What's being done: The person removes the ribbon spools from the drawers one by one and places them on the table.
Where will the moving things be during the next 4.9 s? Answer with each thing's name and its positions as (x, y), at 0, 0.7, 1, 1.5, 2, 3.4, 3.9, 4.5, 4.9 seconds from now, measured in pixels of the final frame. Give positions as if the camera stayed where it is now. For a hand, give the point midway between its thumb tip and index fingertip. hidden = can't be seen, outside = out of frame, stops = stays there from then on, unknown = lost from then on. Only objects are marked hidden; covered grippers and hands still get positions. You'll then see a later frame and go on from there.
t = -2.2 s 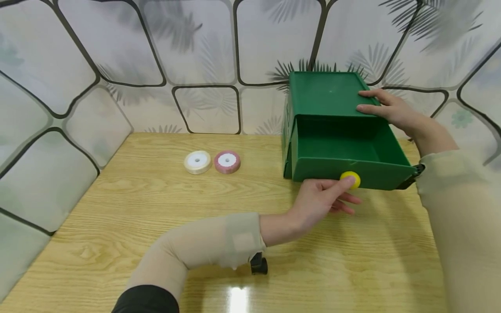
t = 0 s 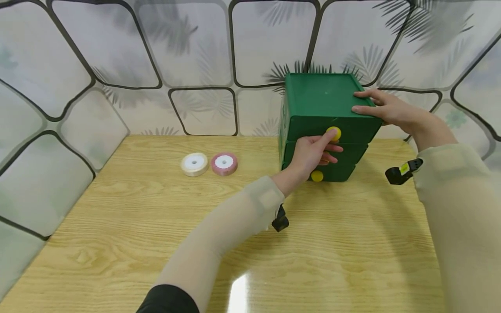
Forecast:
green drawer with yellow knob: (343, 155) (343, 155) (343, 155) (343, 155) (326, 154) (330, 175) (333, 185) (335, 191) (335, 191)
left hand: (338, 137) (337, 149) (331, 165) (326, 166) (328, 159) (336, 192) (340, 209) (343, 219) (342, 220)

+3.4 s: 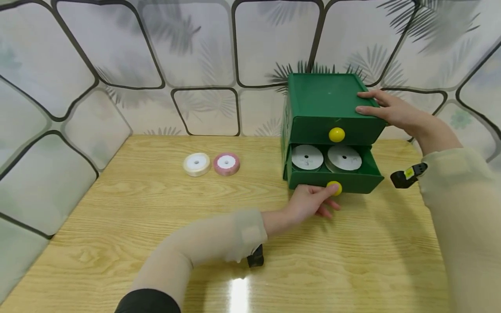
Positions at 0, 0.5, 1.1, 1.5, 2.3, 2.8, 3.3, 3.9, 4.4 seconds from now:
green drawer with yellow knob: (333, 176) (336, 186) (338, 191) stops
white spool of pale grey-green ribbon: (307, 158) (307, 158) (307, 158) (307, 158) (307, 158) (307, 158) (307, 158) (307, 158) (309, 178)
left hand: (339, 193) (343, 209) (346, 220) (345, 221) (326, 225) (315, 182) (318, 165) (321, 173) (317, 179)

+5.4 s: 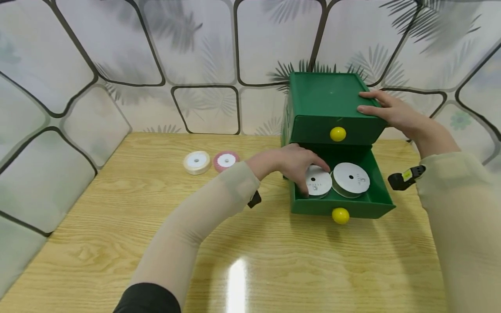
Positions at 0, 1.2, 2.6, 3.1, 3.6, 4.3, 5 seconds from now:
white spool of pale grey-green ribbon: (315, 181) (321, 158) (260, 153) (259, 154) (258, 156) (255, 162) (254, 162)
left hand: (319, 183) (325, 156) (263, 152) (263, 153) (264, 156) (260, 162) (259, 162)

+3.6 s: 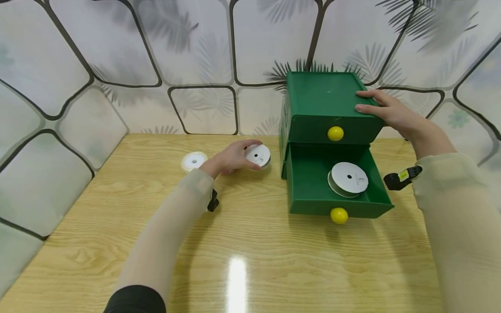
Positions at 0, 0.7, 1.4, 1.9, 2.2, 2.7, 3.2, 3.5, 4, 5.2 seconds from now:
left hand: (261, 156) (258, 163) (257, 163) (259, 154) (264, 157) (281, 161) (320, 163) (340, 169) (354, 175) (354, 179)

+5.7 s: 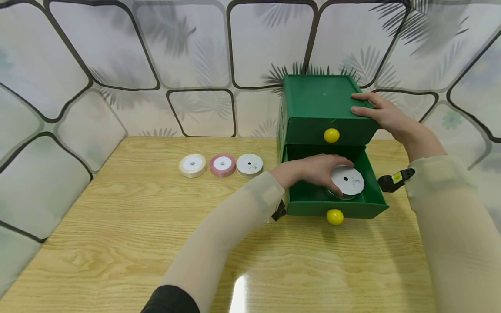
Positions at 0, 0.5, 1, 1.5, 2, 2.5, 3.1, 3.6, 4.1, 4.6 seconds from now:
white spool of pale gold ribbon: (346, 181) (346, 182) (350, 177) (345, 173) (327, 171) (295, 168) (255, 178) (220, 179) (194, 184) (186, 188)
left hand: (347, 179) (347, 180) (351, 175) (346, 172) (328, 171) (295, 168) (255, 178) (221, 179) (195, 183) (188, 186)

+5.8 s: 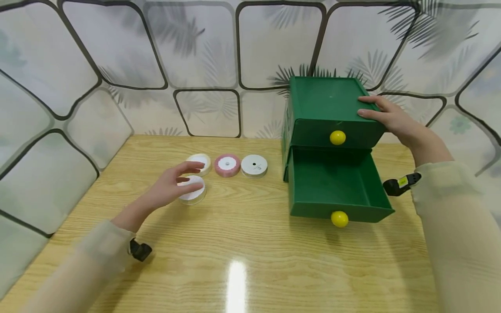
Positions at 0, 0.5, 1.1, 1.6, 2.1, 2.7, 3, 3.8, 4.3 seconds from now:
green drawer with yellow knob: (338, 193) (338, 193) (338, 193) (338, 193) (338, 193) (335, 191) (336, 188) (333, 178) (331, 166)
left hand: (204, 176) (247, 193) (300, 226) (328, 227) (341, 227) (342, 218) (342, 212) (340, 194) (336, 177)

